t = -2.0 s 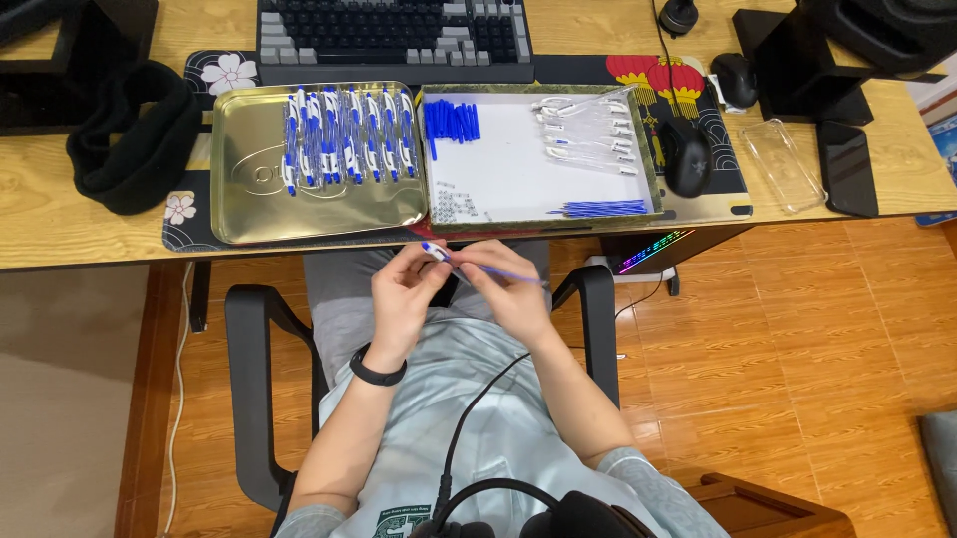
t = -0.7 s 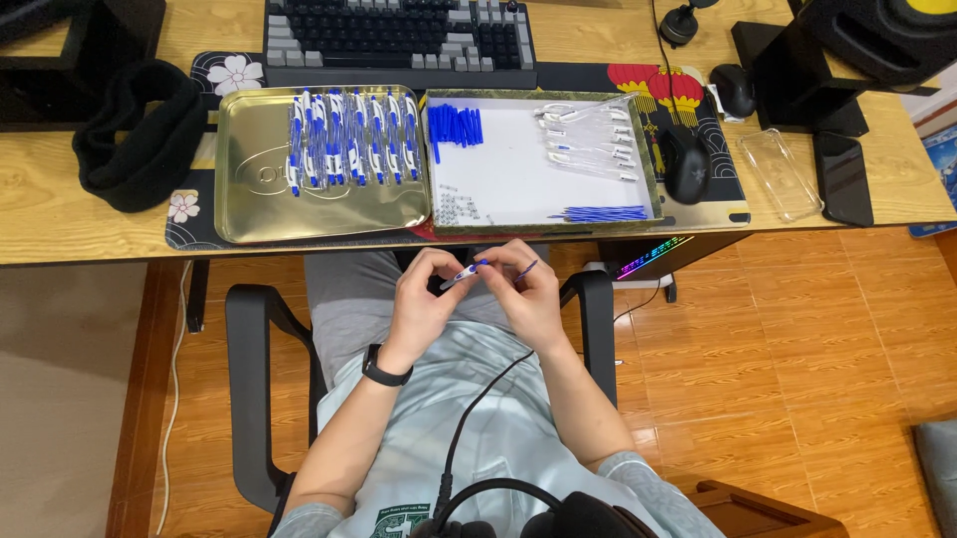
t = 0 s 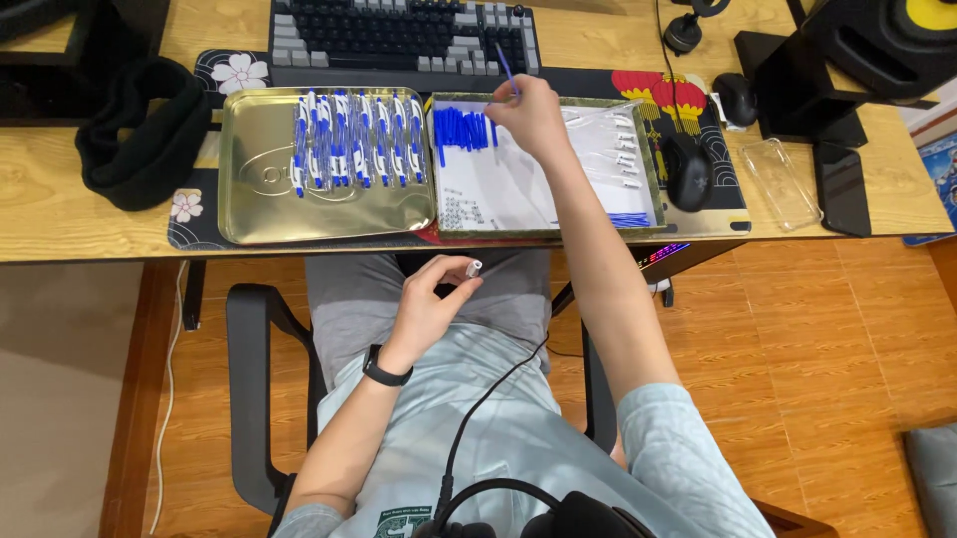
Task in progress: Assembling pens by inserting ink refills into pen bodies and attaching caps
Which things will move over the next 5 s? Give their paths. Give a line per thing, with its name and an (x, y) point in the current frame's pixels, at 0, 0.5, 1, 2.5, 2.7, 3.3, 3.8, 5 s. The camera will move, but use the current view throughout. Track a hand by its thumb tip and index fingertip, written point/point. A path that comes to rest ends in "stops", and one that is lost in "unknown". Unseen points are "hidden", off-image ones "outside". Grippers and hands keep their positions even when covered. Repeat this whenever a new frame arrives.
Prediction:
thin blue ink refill: (507, 67) (487, 70) (533, 66) (607, 128) (620, 120) (610, 149) (571, 186) (486, 220)
clear pen body with white clip: (473, 269) (472, 267) (457, 265) (560, 81) (577, 98) (598, 173) stops
left hand: (478, 280)/(475, 267) (477, 280)/(476, 266) (464, 275)/(458, 239) (443, 263)/(451, 252) (441, 262)/(449, 255) (439, 258)/(447, 251) (451, 262)/(458, 255) (450, 263)/(459, 255)
right hand: (488, 109)/(496, 104) (476, 109)/(487, 103) (516, 73)/(518, 106) (543, 116)/(536, 109) (581, 135)/(588, 113) (610, 181)/(608, 172) (541, 193)/(529, 182) (457, 241)/(444, 232)

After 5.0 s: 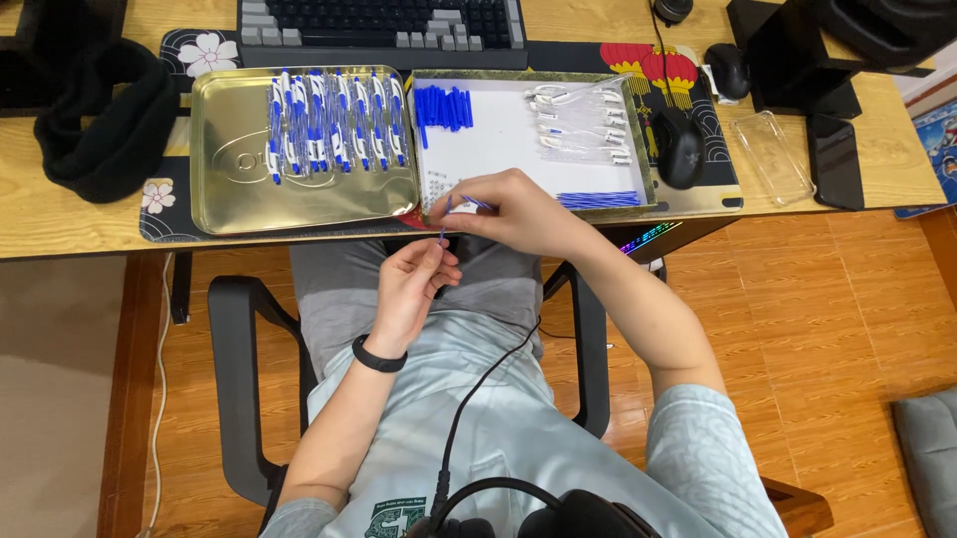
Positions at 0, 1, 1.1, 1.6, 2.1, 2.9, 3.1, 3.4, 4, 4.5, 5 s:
thin blue ink refill: (471, 202) (587, 165) (587, 163) (607, 150) (624, 135) (623, 181) (563, 206) (567, 198) (534, 196) (525, 225) (509, 238)
thin blue ink refill: (443, 229) (591, 198) (591, 198) (592, 195) (592, 195) hidden hidden hidden hidden hidden hidden
clear pen body with white clip: (275, 131) (275, 131) (275, 131) (275, 131) (258, 131) (360, 204) (410, 207) (426, 204) (433, 200) (444, 196) (442, 198)
blue pen plunger cap: hidden hidden hidden hidden hidden (317, 172) (405, 178) (436, 161) (439, 155) (406, 175) (406, 187)
left hand: (438, 248)/(447, 240) (443, 251)/(461, 256) (441, 250)/(459, 254) (279, 150)/(282, 148) (247, 159)/(241, 154) (367, 183)/(358, 182) (420, 205)/(404, 194) (421, 196)/(424, 180) (435, 194)/(434, 172) (449, 198)/(438, 178) (452, 200)/(437, 186)
right hand: (442, 224)/(428, 215) (592, 194)/(592, 191) (592, 194)/(591, 190) (597, 175)/(591, 170) (611, 154)/(608, 155) (595, 173)/(568, 180) (532, 196)/(528, 178) (540, 189)/(527, 170) (512, 197)/(509, 183) (483, 213)/(479, 207) (470, 210)/(467, 204)

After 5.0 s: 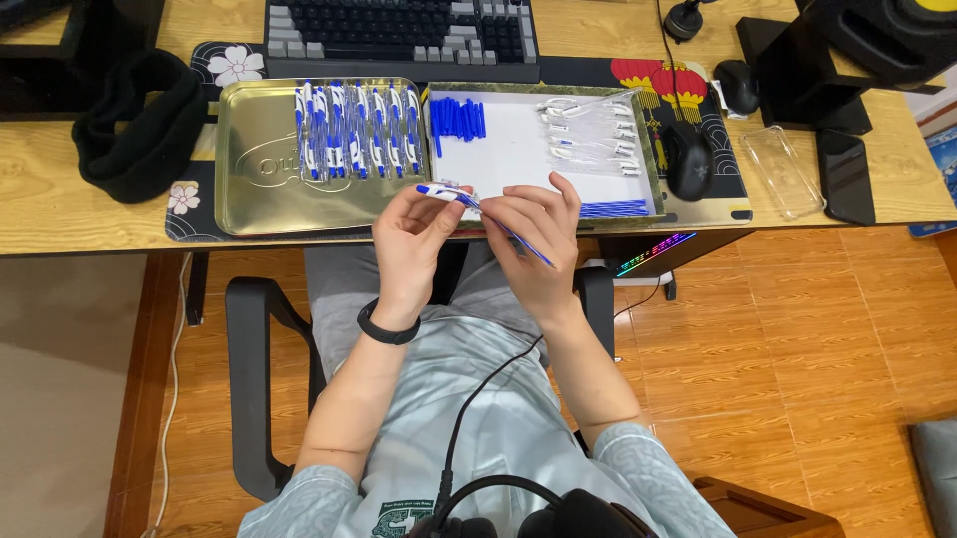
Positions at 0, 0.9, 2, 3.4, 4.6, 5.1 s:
thin blue ink refill: (520, 239) (527, 214) (549, 220) (463, 127) (458, 108) (470, 110)
clear pen body with white clip: (456, 199) (471, 215) (480, 233) (442, 233) stops
blue pen plunger cap: (422, 188) (444, 195) (497, 223) (452, 129) (467, 118) (481, 116)
left hand: (465, 202)/(451, 188) (475, 216)/(470, 200) (493, 240)/(478, 226) (453, 249)/(445, 235) stops
right hand: (483, 211)/(481, 205) (485, 213)/(483, 204) (504, 211)/(496, 204) (455, 152)/(458, 137) (453, 139)/(457, 93) (476, 134)/(476, 96)

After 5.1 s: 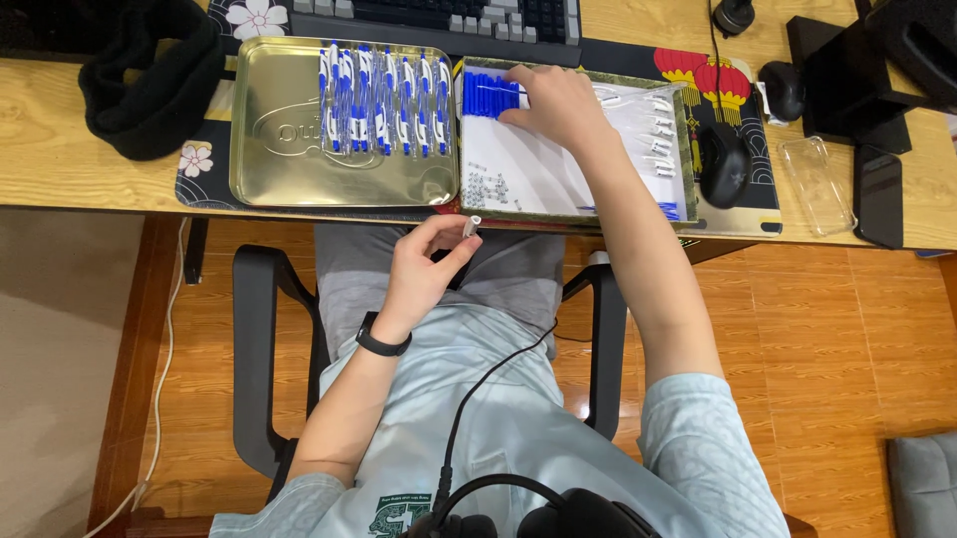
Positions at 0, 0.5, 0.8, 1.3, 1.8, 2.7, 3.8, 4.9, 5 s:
thin blue ink refill: (501, 90) (507, 89) (521, 92) (541, 86) (539, 226) (714, 103) (643, 133) (512, 146) (476, 136)
clear pen body with white clip: (471, 227) (472, 228) (476, 228) (470, 230) (476, 217) (683, 69) (631, 154) (627, 162) (627, 162)
left hand: (477, 241)/(472, 227) (478, 243)/(473, 226) (481, 242)/(477, 225) (474, 237)/(473, 222) (436, 221)/(434, 198) (494, 259)/(501, 259) (493, 253)/(501, 252) stops
right hand: (504, 116)/(508, 76) (505, 110)/(514, 76) (535, 103)/(556, 118) (536, 90)/(545, 114) (526, 236)/(515, 210) (675, 79)/(669, 43) (639, 152)/(638, 150) (487, 161)/(485, 155) (475, 165)/(473, 163)

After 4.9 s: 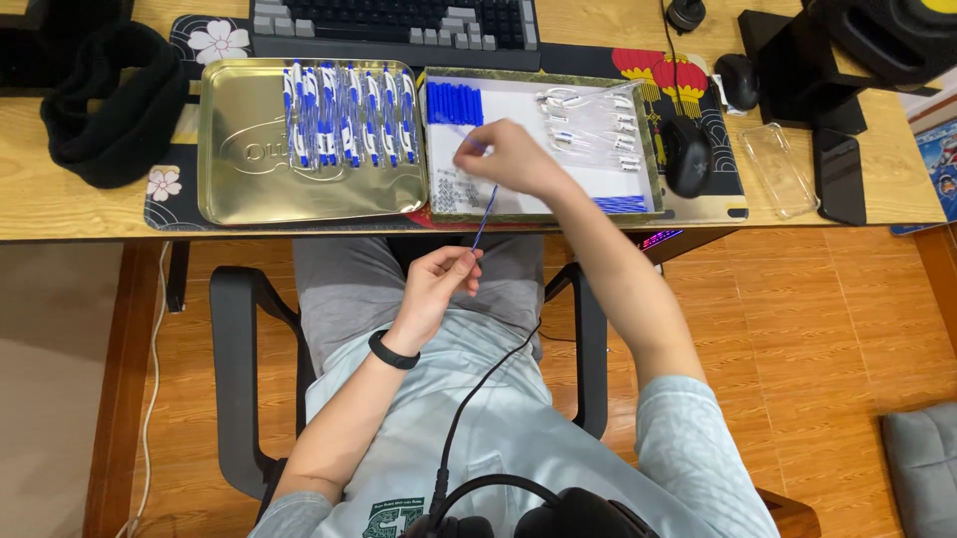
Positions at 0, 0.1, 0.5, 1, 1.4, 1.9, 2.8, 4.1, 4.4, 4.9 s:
thin blue ink refill: (481, 149) (446, 143) (459, 132) (536, 193) (596, 144) (623, 161) (613, 81) (704, 105) (715, 104) (557, 236)
thin blue ink refill: (484, 218) (484, 218) (458, 210) (518, 240) (609, 167) (610, 199) stops
clear pen body with white clip: (289, 115) (289, 115) (289, 115) (289, 115) (289, 115) (289, 115) (289, 115) (291, 113) (266, 111) (495, 260)
blue pen plunger cap: hidden hidden hidden hidden hidden hidden hidden hidden (275, 71) (535, 242)
left hand: (472, 254)/(481, 252) (472, 255)/(481, 252) (460, 250)/(473, 247) (470, 258)/(484, 259) (466, 255)/(481, 262) (469, 256)/(483, 263) (462, 255)/(477, 263) (286, 148)/(282, 147) (254, 158)/(251, 155) (458, 288)/(462, 272)
right hand: (458, 166)/(456, 160) (448, 171)/(446, 169) (454, 151)/(444, 158) (502, 217)/(496, 204) (616, 167)/(613, 171) (611, 178)/(604, 178) (635, 94)/(642, 95) (694, 120)/(676, 122) (701, 124)/(682, 122) (510, 248)/(507, 236)

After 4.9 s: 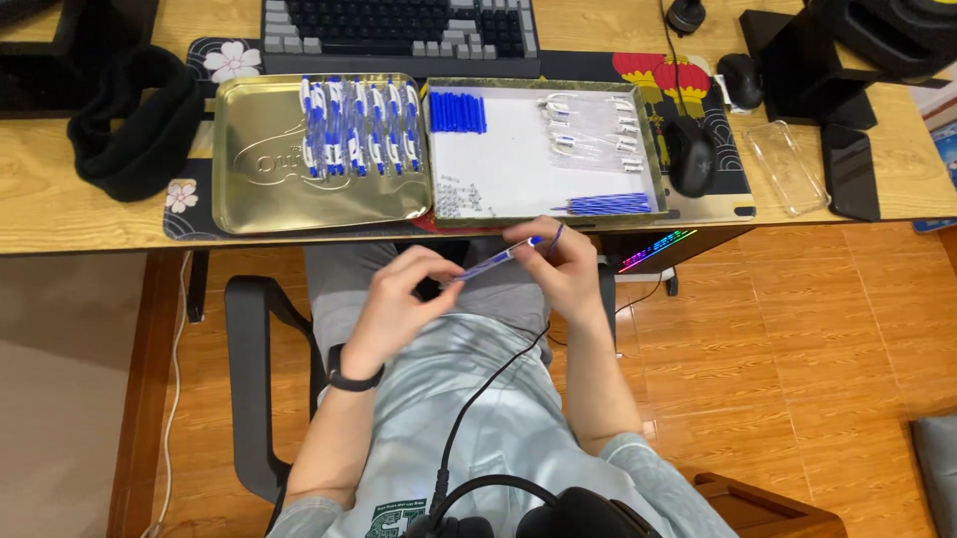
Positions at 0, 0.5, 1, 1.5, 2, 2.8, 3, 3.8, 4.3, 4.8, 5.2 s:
thin blue ink refill: (556, 235) (517, 247) (527, 236) (520, 249) (507, 270) (510, 252) (509, 251) (501, 256) (523, 241) (489, 65) (472, 65)
clear pen body with white clip: (496, 260) (483, 284) (468, 266) (451, 259) (447, 247) (450, 256) (452, 258) (461, 268) (474, 264) stops
blue pen plunger cap: (535, 241) (501, 247) (484, 236) (448, 218) (418, 221) (443, 250) (444, 250) (467, 257) (487, 249) (483, 110) (485, 114)
left hand: (461, 288)/(463, 272) (482, 281)/(489, 268) (468, 262)/(476, 254) (445, 248)/(458, 232) (442, 247)/(440, 235) (467, 265)/(458, 254) (469, 266)/(459, 255) (472, 272)/(455, 267) (482, 273)/(467, 263) stops
right hand: (511, 247)/(507, 236) (487, 259)/(480, 254) (514, 235)/(486, 229) (498, 239)/(488, 228) (475, 258)/(466, 249) (473, 260)/(471, 253) (484, 251)/(472, 254) (467, 264)/(467, 248) (488, 247)/(483, 240) (471, 91)/(480, 76) (467, 98)/(480, 85)

